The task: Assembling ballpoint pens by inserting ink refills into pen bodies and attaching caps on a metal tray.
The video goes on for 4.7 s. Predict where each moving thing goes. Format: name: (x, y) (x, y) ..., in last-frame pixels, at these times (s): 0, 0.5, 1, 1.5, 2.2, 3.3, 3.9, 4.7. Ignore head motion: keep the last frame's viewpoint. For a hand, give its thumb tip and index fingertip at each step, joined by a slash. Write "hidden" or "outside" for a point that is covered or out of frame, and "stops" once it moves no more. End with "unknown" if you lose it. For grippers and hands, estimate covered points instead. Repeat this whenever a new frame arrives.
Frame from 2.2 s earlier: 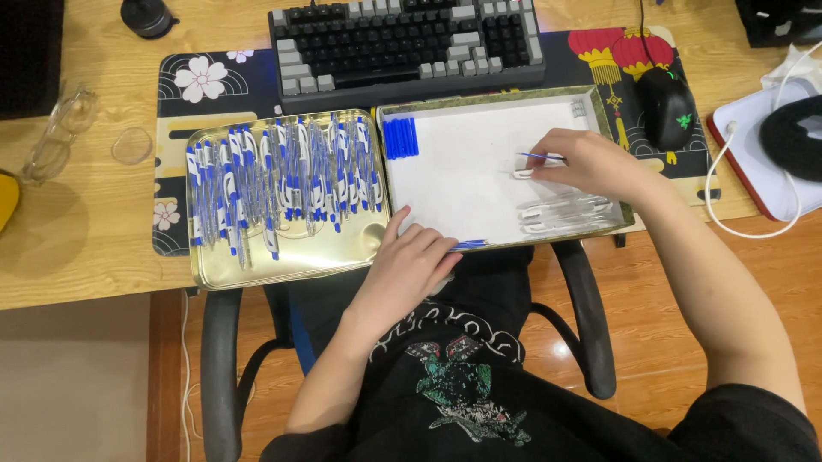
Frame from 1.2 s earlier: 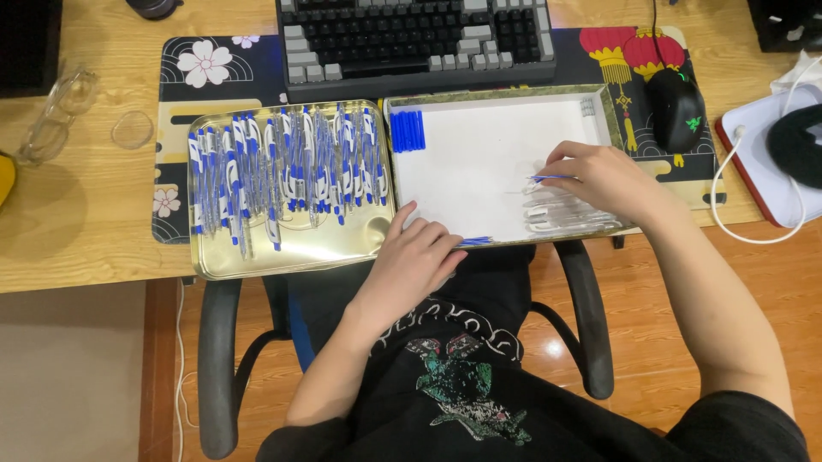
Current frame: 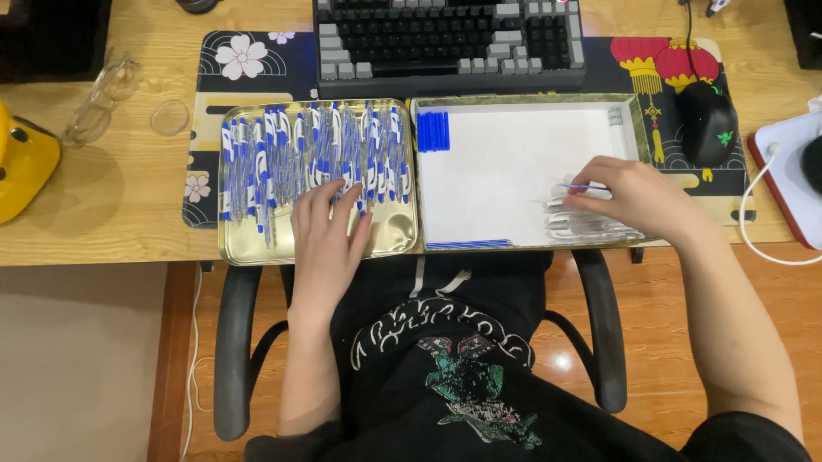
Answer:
blue ink refill: (584, 187) (550, 270) (532, 253) (555, 228) (467, 282) (499, 281) (545, 247) (529, 157)
clear ballpoint pen with white clip: hidden hidden (303, 170) (462, 243) (439, 264) (423, 266) (446, 275) (477, 291)
blue plastic pen plunger: hidden hidden hidden hidden hidden hidden (451, 269) (481, 146)
left hand: (367, 215)/(359, 186) (332, 196)/(335, 184) (305, 187)/(304, 172) (424, 262)/(425, 243) (439, 267)/(445, 257) (427, 267)/(423, 251) (461, 285)/(448, 268) (485, 301)/(488, 283)
right hand: (567, 202)/(574, 196) (527, 275)/(512, 266) (516, 255)/(497, 258) (513, 227)/(504, 190) (455, 294)/(448, 292) (450, 271)/(428, 270) (509, 245)/(474, 259) (489, 146)/(482, 136)

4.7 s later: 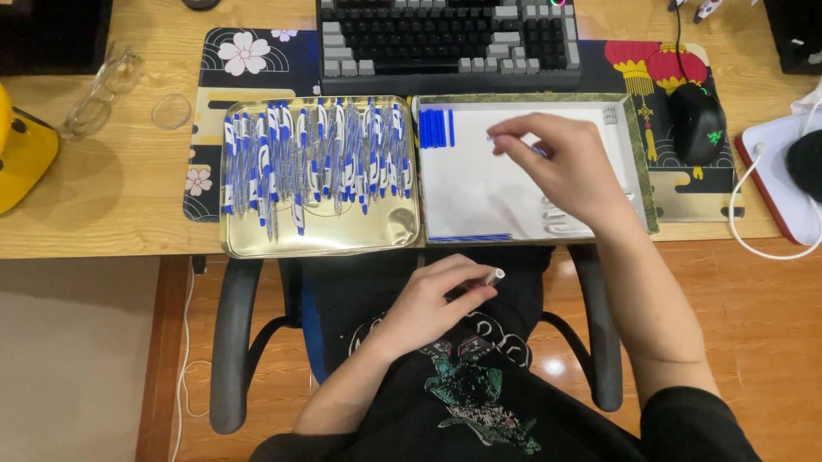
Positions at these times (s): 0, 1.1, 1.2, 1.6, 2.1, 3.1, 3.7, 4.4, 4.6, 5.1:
blue ink refill: (537, 149) (457, 139) (458, 139) (471, 141) (494, 250) hidden (631, 80) (600, 101) (605, 95) (586, 135)
clear ballpoint pen with white clip: (485, 281) (489, 276) (489, 276) (478, 273) (435, 234) (544, 166) (618, 72) (598, 98) (607, 93) (598, 135)
blue ink refill: hidden hidden hidden hidden hidden (469, 204) (486, 221) (485, 234) stops
blue plastic pen plunger: (492, 137) (454, 126) (453, 125) (455, 126) (455, 126) (455, 126) (455, 126) hidden hidden hidden
left hand: (494, 290)/(497, 273) (495, 292)/(499, 271) (495, 291)/(498, 272) (487, 282)/(492, 263) (414, 230)/(406, 216) (473, 213)/(473, 206) (475, 229)/(478, 217) (482, 251)/(478, 238) stops
right hand: (498, 138)/(492, 129) (461, 146)/(460, 129) (459, 147)/(460, 128) (468, 151)/(469, 130) (466, 267)/(449, 241) (537, 153)/(519, 158) (604, 95)/(605, 111) (599, 116)/(626, 122) (602, 111)/(629, 127) (583, 153)/(579, 145)

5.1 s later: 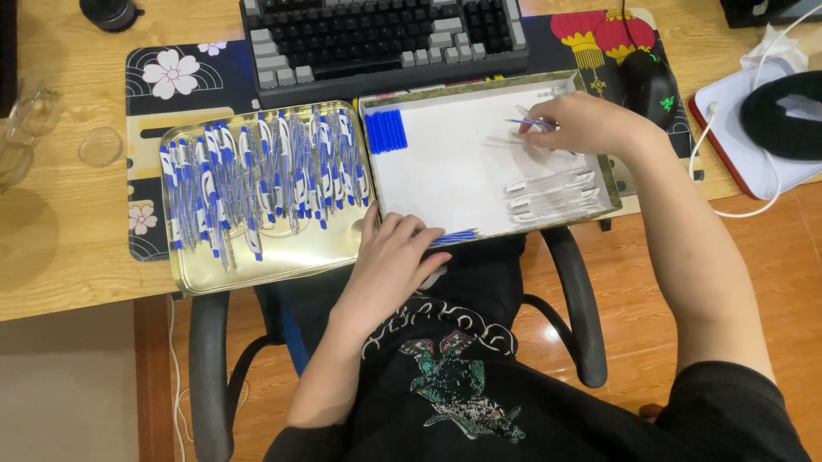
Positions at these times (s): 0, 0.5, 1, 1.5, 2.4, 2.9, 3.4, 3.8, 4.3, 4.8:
blue ink refill: (533, 122) (545, 133) (550, 140) (563, 131) (541, 186) (500, 247) (445, 246) (480, 278) (464, 275) (479, 260)
clear ballpoint pen with white clip: (542, 124) (550, 148) (553, 159) (550, 175) stops
clear ballpoint pen with white clip: hidden hidden hidden hidden (220, 199) (474, 257) (417, 256) (416, 263) (397, 256) (414, 307)
blue plastic pen plunger: hidden hidden hidden hidden hidden (523, 246) (415, 243) (373, 234) (355, 241) (409, 321)
left hand: (446, 258)/(439, 237) (446, 259)/(440, 236) (445, 259)/(440, 228) (265, 208)/(263, 194) (208, 225)/(213, 213) (411, 273)/(417, 265) (422, 272)/(430, 260) (416, 265)/(415, 244) (407, 265)/(400, 247) (441, 302)/(429, 285)
right hand: (532, 141)/(529, 131) (542, 164)/(537, 154) (543, 175)/(544, 161) (546, 148)/(538, 148) (524, 187)/(508, 182) (464, 258)/(469, 247) (463, 241)/(434, 234) (442, 276)/(423, 270) (428, 269)/(416, 264) (455, 275)/(434, 295)

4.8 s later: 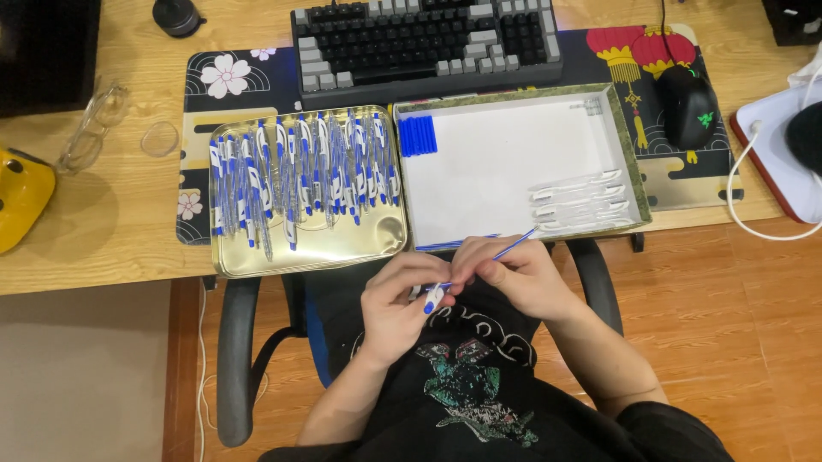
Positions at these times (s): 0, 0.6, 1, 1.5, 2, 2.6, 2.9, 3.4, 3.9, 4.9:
blue ink refill: (501, 253) (473, 266) (491, 265) (513, 263) (503, 178) (398, 148) (401, 139) (399, 135) (407, 142) (577, 180)
clear ballpoint pen with white clip: (435, 295) (449, 280) (451, 269) (459, 275) (467, 273) (465, 269) (460, 269) (460, 272) (465, 281) (490, 204)
blue plastic pen plunger: (429, 308) (452, 275) (456, 260) (469, 265) (476, 174) hidden hidden hidden hidden (431, 134)
left hand: (461, 294)/(451, 276) (465, 287)/(447, 275) (467, 276)/(447, 269) (473, 282)/(453, 275) (478, 285)/(476, 271) (473, 282)/(472, 267) (469, 281)/(470, 264) (471, 281)/(473, 267) (476, 292)/(481, 274) (439, 236)/(447, 225)
right hand: (476, 264)/(455, 285) (456, 267)/(444, 267) (469, 267)/(463, 265) (465, 270)/(463, 263) (478, 182)/(464, 172) (412, 156)/(406, 148) (415, 152)/(408, 143) (412, 148)/(404, 138) (413, 155)/(410, 141) (510, 187)/(508, 182)

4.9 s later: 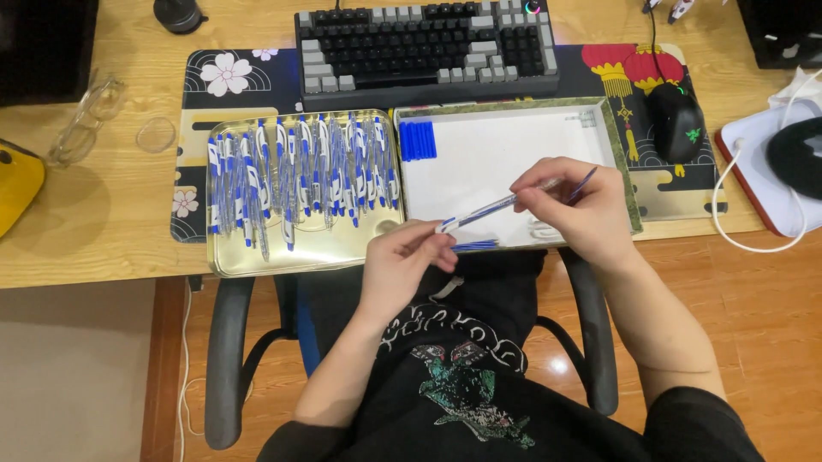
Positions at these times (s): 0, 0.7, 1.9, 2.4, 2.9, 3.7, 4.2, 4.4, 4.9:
blue ink refill: (581, 185) (620, 112) (579, 101) (589, 110) (591, 133) (553, 159) (550, 158) (543, 162) (556, 177)
clear ballpoint pen with white clip: (495, 207) (563, 120) (582, 98) (582, 96) (583, 126) (558, 163) (557, 157) (555, 160) (566, 183)
blue ink refill: hidden (472, 191) (479, 228) (468, 233) stops
left hand: (443, 236)/(450, 226) (442, 233)/(454, 227) (468, 253)/(462, 242) (467, 252)/(460, 243) (466, 257)/(461, 240) (465, 259)/(463, 237) stops
right hand: (515, 190)/(513, 185) (562, 95)/(544, 112) (579, 127)/(608, 132) (588, 120)/(597, 128) (585, 142)/(582, 133) (552, 167)/(554, 162) (556, 165)/(552, 153) (558, 168)/(553, 161) (560, 183)/(555, 176)

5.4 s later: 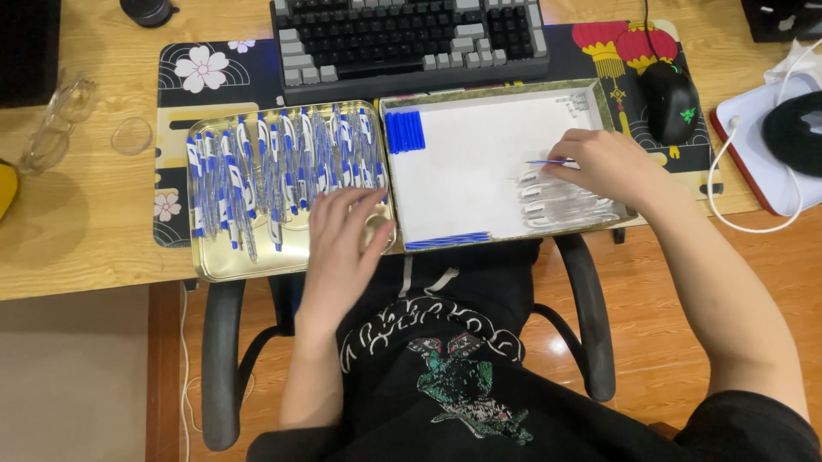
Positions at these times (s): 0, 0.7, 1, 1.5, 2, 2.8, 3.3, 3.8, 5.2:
blue ink refill: (550, 162) (570, 154) (573, 153) (577, 139) (541, 202) (470, 242) (497, 288) (478, 296) (456, 249)
clear ballpoint pen with white clip: hidden hidden hidden (307, 174) (402, 211) (458, 260) (416, 269) (402, 253) (434, 274)
left hand: (390, 227)/(384, 194) (323, 206)/(312, 188) (312, 206)/(299, 188) (312, 211)/(302, 188) (371, 237)/(381, 217) (447, 276)/(458, 267) (406, 257)/(416, 241) (399, 254)/(396, 243) (436, 271)/(429, 244)
right hand: (549, 173)/(549, 162) (560, 170)/(561, 167) (558, 165)/(567, 163) (558, 145)/(562, 148) (509, 199)/(493, 195) (460, 272)/(442, 240) (451, 274)/(431, 268) (434, 281)/(420, 270) (461, 252)/(440, 242)

